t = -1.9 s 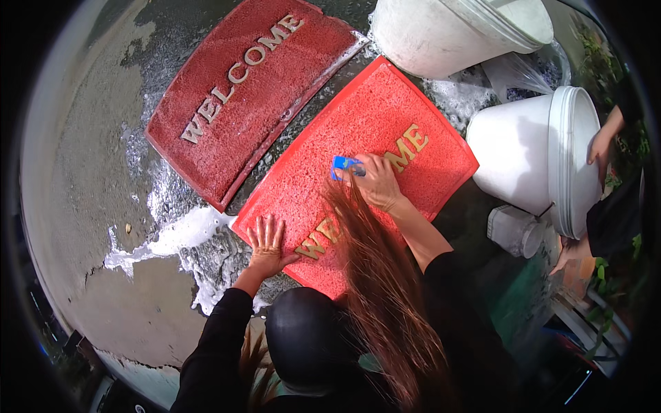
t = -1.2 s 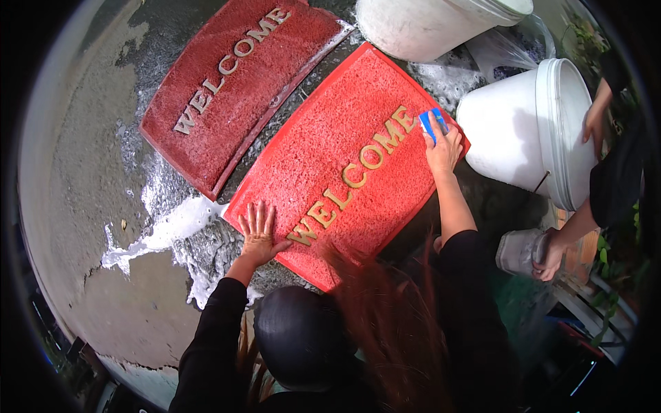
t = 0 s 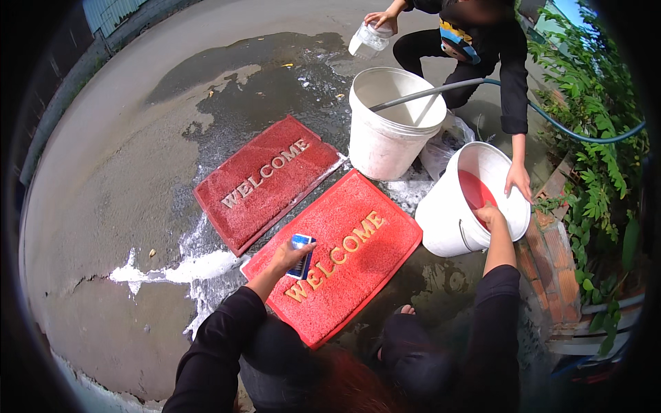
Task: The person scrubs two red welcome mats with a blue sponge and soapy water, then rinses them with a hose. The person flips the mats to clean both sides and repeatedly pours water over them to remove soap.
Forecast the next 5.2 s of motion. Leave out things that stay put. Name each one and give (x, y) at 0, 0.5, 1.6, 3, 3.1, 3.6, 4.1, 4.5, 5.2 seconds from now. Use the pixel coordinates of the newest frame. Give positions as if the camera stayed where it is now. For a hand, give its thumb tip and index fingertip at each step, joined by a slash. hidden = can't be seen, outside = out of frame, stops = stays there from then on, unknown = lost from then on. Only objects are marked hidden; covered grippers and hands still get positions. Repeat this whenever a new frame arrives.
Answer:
blue scrub brush: (301, 256) (306, 258) (281, 259) (314, 253) (304, 262) (264, 268) (206, 276) (193, 305) (211, 270)
red plastic water scoop: (475, 193) (470, 193) (479, 184) (334, 220) (324, 214) (418, 138) (502, 189) (469, 204) (494, 152)
left hand: (316, 242)/(305, 245) (323, 252)/(305, 248) (288, 262)/(269, 251) (313, 267)/(320, 253) (304, 277)/(309, 261) (270, 280)/(265, 259) (213, 286)/(203, 266) (199, 317)/(187, 297) (215, 281)/(203, 258)
right hand: (471, 212)/(484, 202) (471, 210)/(471, 209) (518, 231)/(515, 217) (366, 246)/(363, 244) (360, 244)/(355, 240) (444, 203)/(440, 176) (519, 195)/(515, 195) (484, 218)/(477, 212) (541, 193)/(532, 172)

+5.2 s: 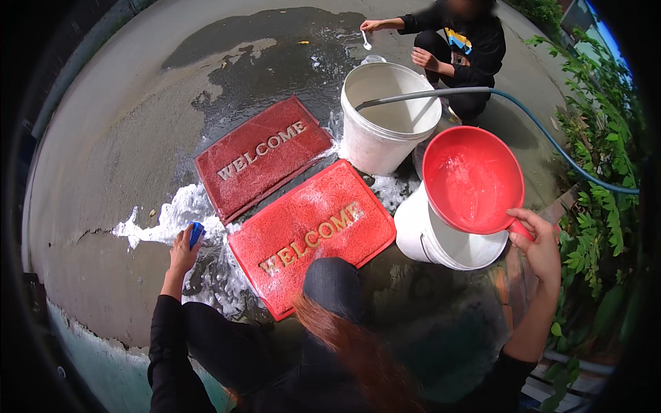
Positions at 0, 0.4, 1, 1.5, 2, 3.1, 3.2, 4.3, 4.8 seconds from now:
blue scrub brush: (195, 235) (192, 251) (173, 264) (179, 267) (171, 206) (254, 175) (254, 176) (238, 183) (226, 181)
red plastic water scoop: (473, 180) (318, 185) (299, 160) (475, 179) (452, 212) (435, 197) stops
left hand: (198, 246)/(190, 224) (195, 263)/(187, 243) (176, 275)/(168, 252) (182, 275)/(175, 258) (172, 218)/(167, 194) (251, 190)/(252, 166) (250, 190)/(252, 166) (237, 197)/(234, 166) (226, 189)/(220, 167)
right hand: (511, 239)/(508, 214) (365, 198)/(355, 184) (332, 175)/(328, 165) (510, 248)/(509, 226) (470, 221)/(476, 208) (421, 229)/(434, 229) (421, 229)/(435, 230) (423, 227)/(436, 224) (420, 222)/(433, 221)

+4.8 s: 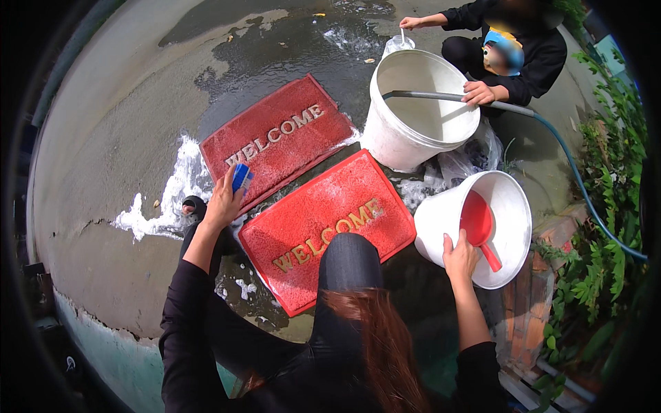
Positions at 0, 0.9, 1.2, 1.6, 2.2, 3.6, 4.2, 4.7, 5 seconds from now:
blue scrub brush: (241, 180) (219, 149) (249, 142) (273, 150) (284, 133) (303, 79) (325, 89) (331, 99) (283, 134)
left hand: (241, 189)/(233, 163) (216, 141)/(216, 140) (250, 136)/(250, 132) (267, 139)/(276, 152) (233, 139)/(236, 125) (228, 149)/(228, 134) stops
right hand: (448, 236)/(460, 236) (457, 239)/(474, 234) (444, 233)/(459, 211) (270, 133)/(270, 137) (272, 131)/(294, 122) (296, 88)/(297, 76) (315, 95)/(318, 82) (317, 106)/(320, 91) (280, 146)/(281, 124)

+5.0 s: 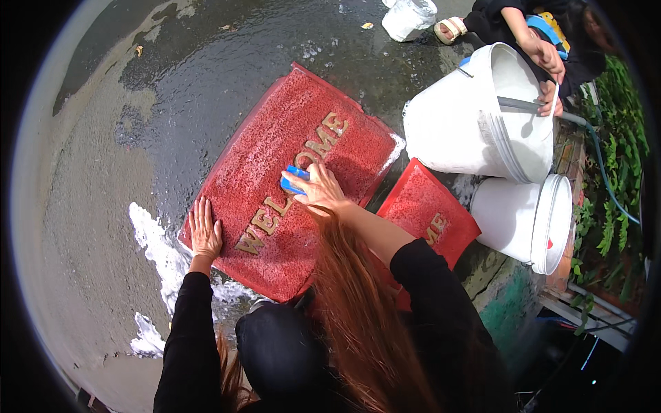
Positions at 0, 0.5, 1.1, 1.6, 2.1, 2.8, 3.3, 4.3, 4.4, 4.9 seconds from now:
blue scrub brush: (296, 181) (336, 190) (336, 190) (336, 190) (336, 190) (336, 190) (340, 129) (340, 100) (329, 83) (289, 72)
red plastic water scoop: (549, 244) (539, 216) (534, 226) (562, 216) (534, 237) (433, 224) (443, 225) stops
left hand: (217, 221)/(206, 200) (212, 206)/(204, 199) (262, 210)/(256, 203) (266, 204)/(263, 196) (328, 199)/(348, 167) (276, 169)/(262, 142) (265, 185)/(247, 156) (266, 185)/(251, 155) unknown
right hand: (301, 200)/(289, 169) (547, 216)/(556, 213) (525, 207)/(526, 202) (572, 240)/(569, 234) (558, 258)/(559, 244) (457, 234)/(464, 218) (338, 147)/(336, 120) (344, 114)/(338, 93) (335, 106)/(328, 85) (287, 95)/(279, 78)

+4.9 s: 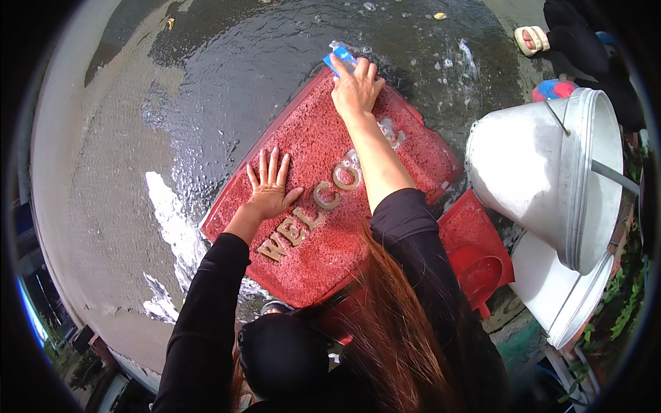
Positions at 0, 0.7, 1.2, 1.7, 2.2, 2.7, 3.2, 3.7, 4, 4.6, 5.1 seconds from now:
blue scrub brush: (341, 62) (426, 153) (388, 108) (358, 211) (365, 232) (419, 220) (260, 238) (240, 243) (304, 230) (231, 223) (260, 156)
right hand: (336, 88)/(328, 67) (416, 157)/(422, 135) (388, 127)/(386, 101) (368, 220)/(352, 209) (376, 233)/(364, 223) (407, 227)/(425, 196) (255, 256)/(261, 182) (238, 274)/(255, 195) (300, 246)/(318, 188) (248, 225)/(232, 206) (263, 180)/(254, 153)

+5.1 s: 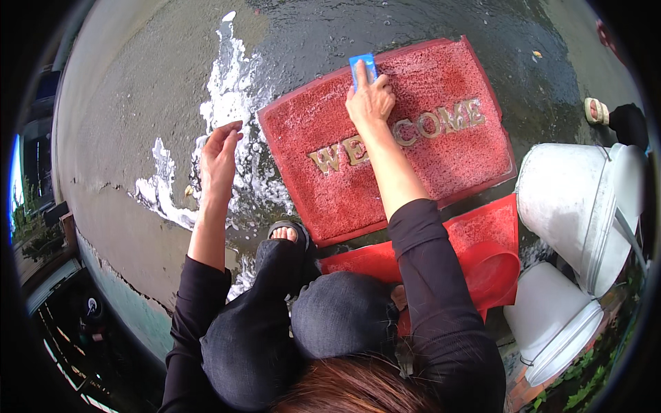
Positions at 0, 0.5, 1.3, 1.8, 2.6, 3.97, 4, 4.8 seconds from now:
blue scrub brush: (364, 72) (445, 68) (356, 150) (459, 112) (289, 179) (325, 209) (312, 204) (274, 131)
left hand: (234, 130)/(240, 123) (234, 133)/(239, 127) (256, 131)/(261, 125) (213, 159)/(218, 147) (201, 154)/(200, 130) (164, 172)/(172, 153) (159, 179)/(168, 159) (130, 198)/(139, 178)
right hand: (350, 95)/(358, 68) (419, 80)/(431, 56) (360, 166)/(362, 139) (439, 125)/(455, 103) (307, 190)/(296, 171) (331, 221)/(314, 206) (323, 212)/(305, 198) (290, 149)/(271, 134)

